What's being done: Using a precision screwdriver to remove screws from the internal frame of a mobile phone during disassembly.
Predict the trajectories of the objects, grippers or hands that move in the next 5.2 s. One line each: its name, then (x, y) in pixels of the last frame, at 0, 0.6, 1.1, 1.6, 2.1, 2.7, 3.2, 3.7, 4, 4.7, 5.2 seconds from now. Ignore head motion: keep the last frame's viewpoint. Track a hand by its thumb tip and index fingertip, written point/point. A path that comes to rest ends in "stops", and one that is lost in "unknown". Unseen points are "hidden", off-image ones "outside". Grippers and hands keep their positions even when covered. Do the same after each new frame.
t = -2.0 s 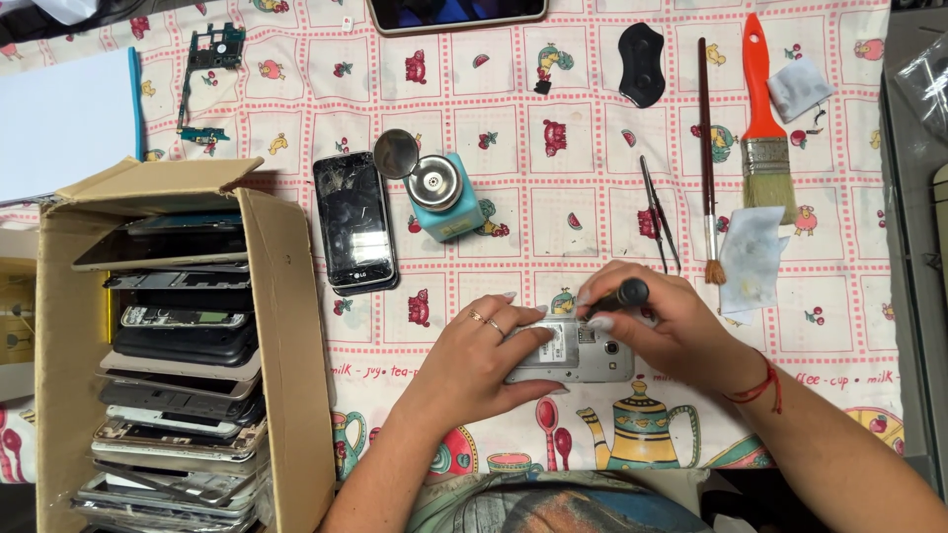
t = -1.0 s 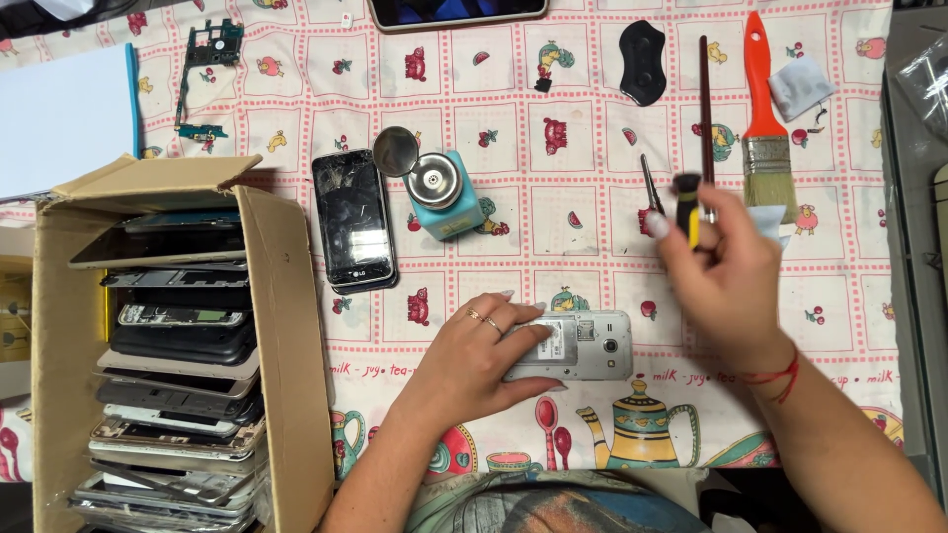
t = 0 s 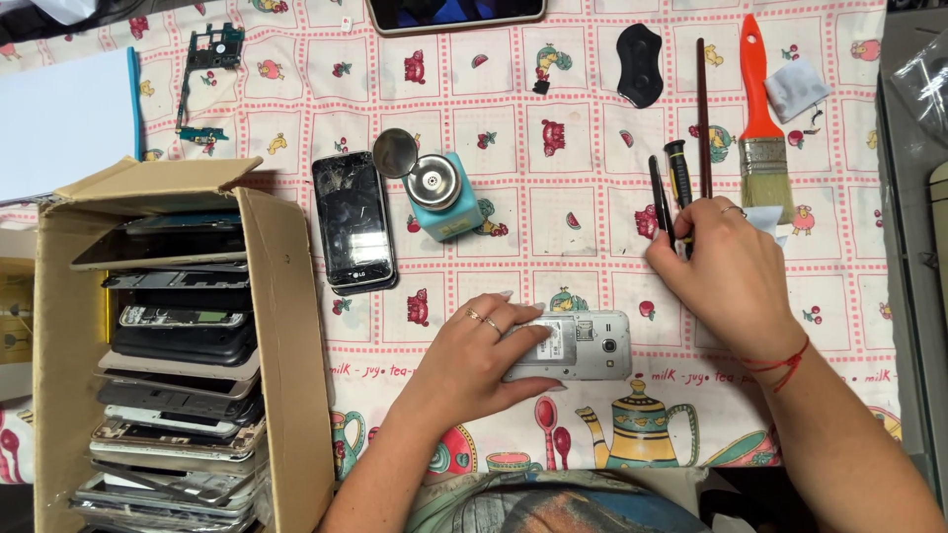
dark metal tweezers: (662, 210) (656, 195) (671, 193) (645, 241) (626, 277) (626, 289) (629, 278) (631, 274) (628, 268) (631, 267) (641, 256)
right hand: (663, 239)/(685, 242) (681, 225)/(678, 224) (659, 227)/(644, 216) (613, 279)/(609, 271) (591, 304)/(592, 304) (587, 307)/(593, 311) (590, 307)/(592, 309) (592, 304)/(594, 306) (590, 300)/(593, 300) (589, 299)/(593, 299) (595, 285)/(599, 287)

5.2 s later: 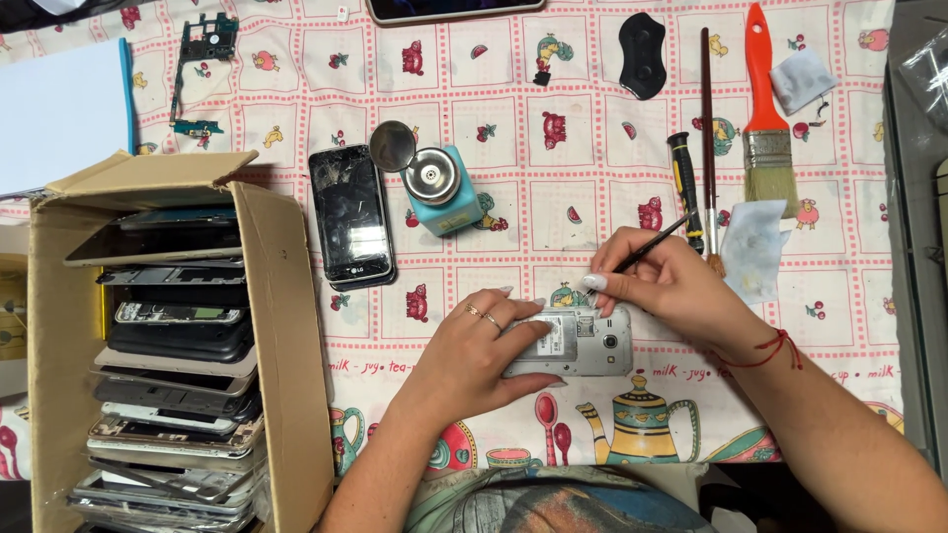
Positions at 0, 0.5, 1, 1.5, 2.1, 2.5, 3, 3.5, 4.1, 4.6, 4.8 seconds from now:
dark metal tweezers: (643, 252) (631, 266) (629, 267) (631, 262) (652, 244) (659, 242) (692, 200) (650, 211) (650, 197) (623, 193) (608, 184)
right hand: (595, 280)/(600, 283) (592, 296)/(596, 297) (590, 299)/(592, 297) (589, 297)/(592, 294) (606, 257)/(614, 256) (601, 247)/(610, 241) (644, 216)/(667, 187) (652, 232)/(659, 192) (660, 226)/(665, 205) (640, 235)/(628, 220) (637, 242)/(616, 233)

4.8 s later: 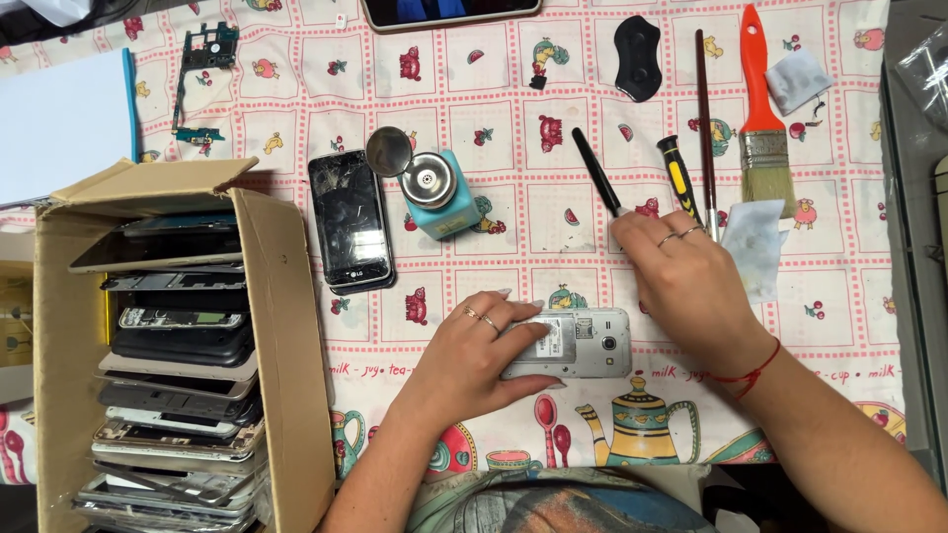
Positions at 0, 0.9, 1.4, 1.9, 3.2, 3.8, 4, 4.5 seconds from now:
black and yellow precision screwdriver: (683, 188) (675, 190) (678, 180) (631, 282) (623, 325) (624, 322) (620, 313) (629, 340)
right hand: (634, 242)/(613, 234) (672, 211)/(705, 221) (683, 203)/(702, 215) (614, 286)/(610, 278) (586, 339)/(592, 331) (605, 338)/(571, 313) (605, 342)/(602, 315) (620, 352)/(611, 334)

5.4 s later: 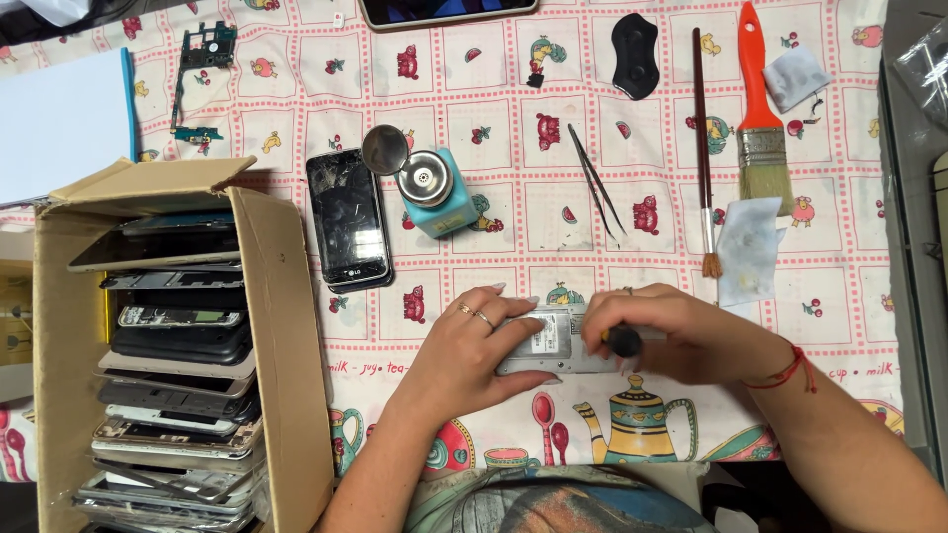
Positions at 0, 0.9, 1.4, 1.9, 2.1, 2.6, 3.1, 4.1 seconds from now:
black and yellow precision screwdriver: (618, 342) (614, 351) (618, 315) (612, 317) (631, 323) (619, 333) (624, 337) (606, 353)
right hand: (606, 367)/(588, 348) (595, 360)/(582, 355) (596, 335)/(578, 323) (614, 327)/(589, 329) (613, 353)/(591, 327) (615, 349)/(596, 337) (609, 356)/(589, 344) (598, 360)/(567, 356)

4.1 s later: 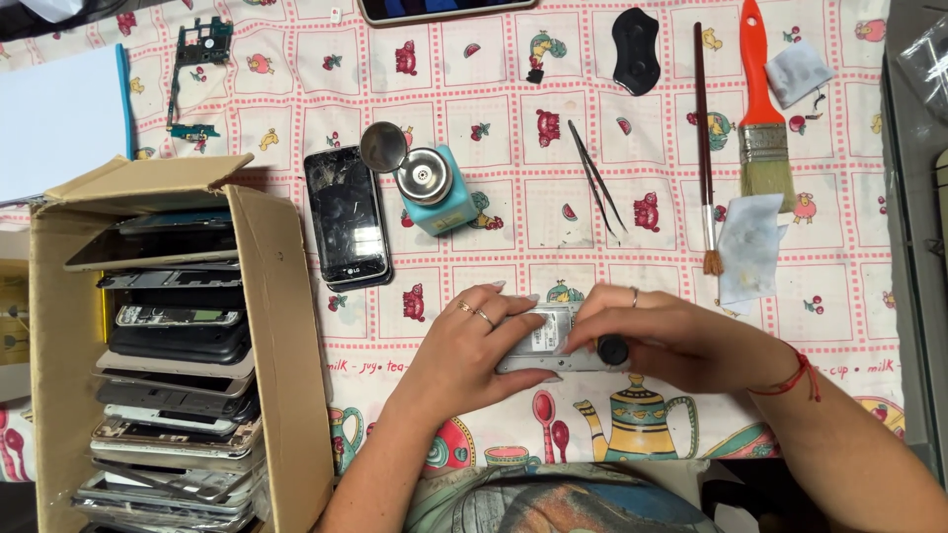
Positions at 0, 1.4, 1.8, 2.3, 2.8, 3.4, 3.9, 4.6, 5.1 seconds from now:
black and yellow precision screwdriver: (609, 349) (623, 311) (619, 318) (618, 324) (619, 327) (623, 328) (630, 329) (619, 327) (616, 336)
right hand: (602, 356)/(570, 353) (610, 328)/(602, 317) (610, 336)/(605, 316) (615, 327)/(591, 323) (613, 337)/(593, 329) (615, 355)/(592, 332) (615, 346)/(595, 328) (611, 337)/(586, 329) (610, 356)/(589, 332)

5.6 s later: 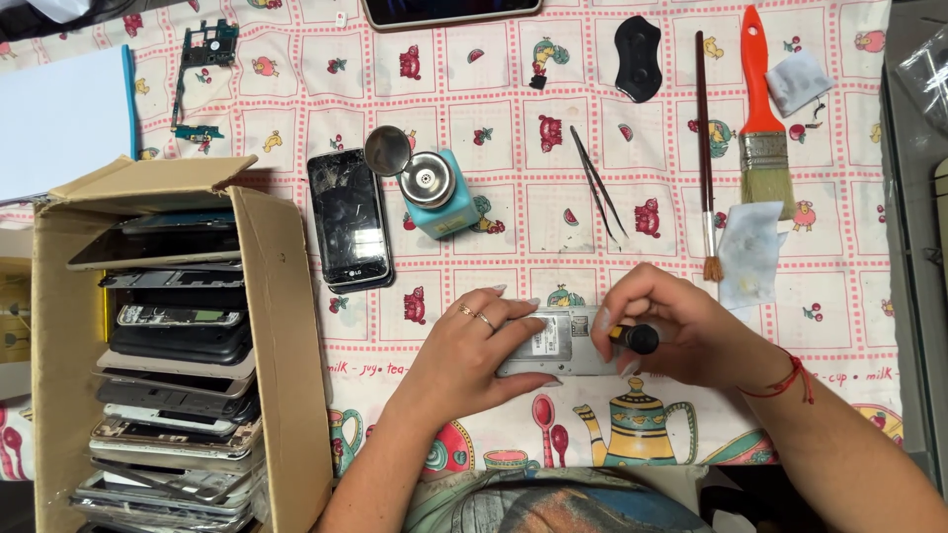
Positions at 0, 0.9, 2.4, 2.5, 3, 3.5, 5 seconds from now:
black and yellow precision screwdriver: (630, 336) (630, 342) (608, 311) (618, 309) (633, 315) (627, 291) (652, 184)
right hand: (612, 365)/(599, 327) (599, 376)/(599, 334) (597, 329)/(574, 305) (599, 341)/(582, 299) (611, 346)/(593, 309) (608, 306)/(584, 246) (616, 236)/(632, 225)

